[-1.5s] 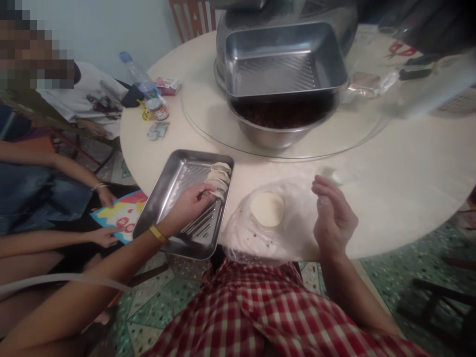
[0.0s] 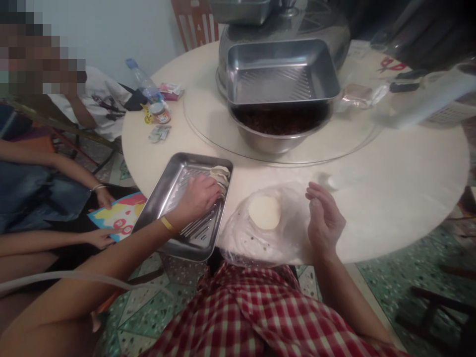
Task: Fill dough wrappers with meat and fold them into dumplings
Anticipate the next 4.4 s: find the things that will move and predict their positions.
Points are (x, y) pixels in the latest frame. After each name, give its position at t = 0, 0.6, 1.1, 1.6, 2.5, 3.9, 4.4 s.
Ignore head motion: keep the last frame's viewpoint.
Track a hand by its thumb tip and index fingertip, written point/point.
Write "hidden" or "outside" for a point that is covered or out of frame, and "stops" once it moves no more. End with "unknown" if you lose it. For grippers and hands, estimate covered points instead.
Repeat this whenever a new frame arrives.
left hand: (219, 193)/(219, 196) (222, 196)/(223, 197) (211, 193)/(210, 190) (213, 193)/(212, 190) (204, 191)/(201, 194) (202, 195)/(198, 193) (220, 199)/(218, 198)

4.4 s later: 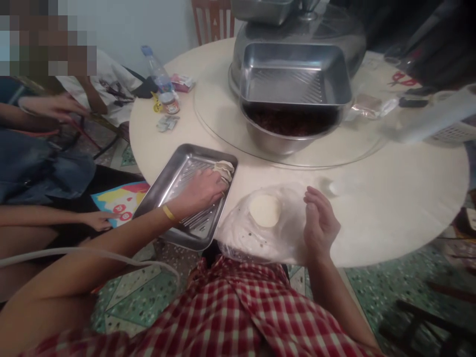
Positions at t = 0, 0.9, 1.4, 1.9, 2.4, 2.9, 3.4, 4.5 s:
left hand: (222, 193)/(220, 192) (204, 183)/(205, 182) (210, 184)/(207, 188) (212, 183)/(207, 187) (213, 184)/(210, 186) (209, 183)/(206, 186) (202, 185)/(200, 187) (262, 256)/(264, 249)

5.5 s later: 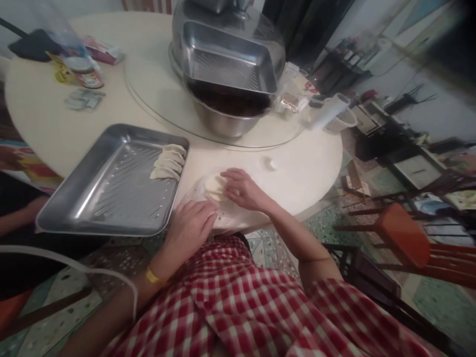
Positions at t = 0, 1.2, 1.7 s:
left hand: (215, 214)/(218, 211) (207, 175)/(226, 176) (190, 162)/(220, 156)
right hand: (224, 192)/(223, 194) (227, 167)/(227, 173) (229, 200)/(224, 198)

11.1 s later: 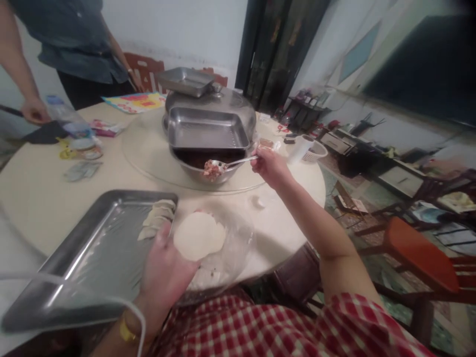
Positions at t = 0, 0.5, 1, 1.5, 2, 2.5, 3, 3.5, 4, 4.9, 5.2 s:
round dough wrapper: (195, 236) (196, 251) (201, 253) (201, 251) (196, 249) (197, 243) (190, 236) (190, 237) stops
long metal spoon: (234, 164) (221, 233) (224, 238) (217, 239) (223, 232) (243, 174) (234, 167) (228, 163) (236, 148) (226, 160) (229, 154)
left hand: (174, 219)/(204, 209) (171, 232)/(202, 216) (196, 239)/(210, 227) (197, 236)/(206, 230) (192, 238)/(201, 224) (190, 233)/(201, 217) (190, 230)/(194, 214) (188, 231)/(195, 216) (191, 232)/(199, 213) (186, 233)/(193, 212) (185, 232)/(195, 213)
right hand: (255, 148)/(253, 155) (253, 212)/(245, 218) (256, 229)/(244, 234) (251, 235)/(239, 238) (267, 231)/(253, 232) (273, 174)/(263, 174) (231, 153)/(231, 161) (227, 156)/(226, 162) (256, 133)/(250, 143) (241, 147)/(238, 152) (246, 143)/(241, 149)

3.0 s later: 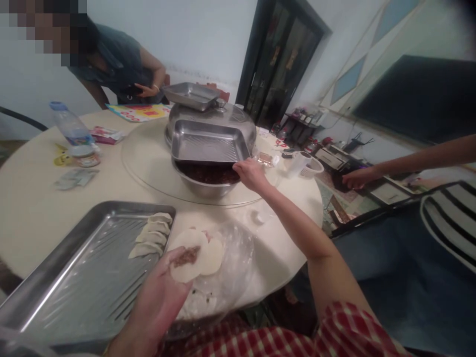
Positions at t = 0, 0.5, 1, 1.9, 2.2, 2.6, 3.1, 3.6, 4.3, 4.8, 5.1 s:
long metal spoon: (237, 182) (230, 177) (239, 162) (228, 174) (231, 168) (228, 172) (227, 167) (229, 164) (209, 233) (212, 238) (215, 224)
left hand: (188, 248)/(193, 229) (186, 250)/(194, 232) (190, 251)/(199, 229) (184, 252)/(192, 228) (183, 251)/(194, 228) (181, 250)/(192, 228) (182, 250)/(193, 231) (184, 248)/(195, 228) (188, 243)/(194, 226) (197, 244)/(199, 232) (203, 247)/(202, 235)
right hand: (233, 167)/(232, 175) (229, 169)/(228, 176) (259, 150)/(253, 159) (243, 161)/(240, 167) (248, 157)/(243, 163) (230, 163)/(229, 170) (244, 157)/(241, 161) (250, 155)/(247, 159) (240, 226)/(232, 230) (245, 235)/(234, 237) (242, 223)/(236, 225)

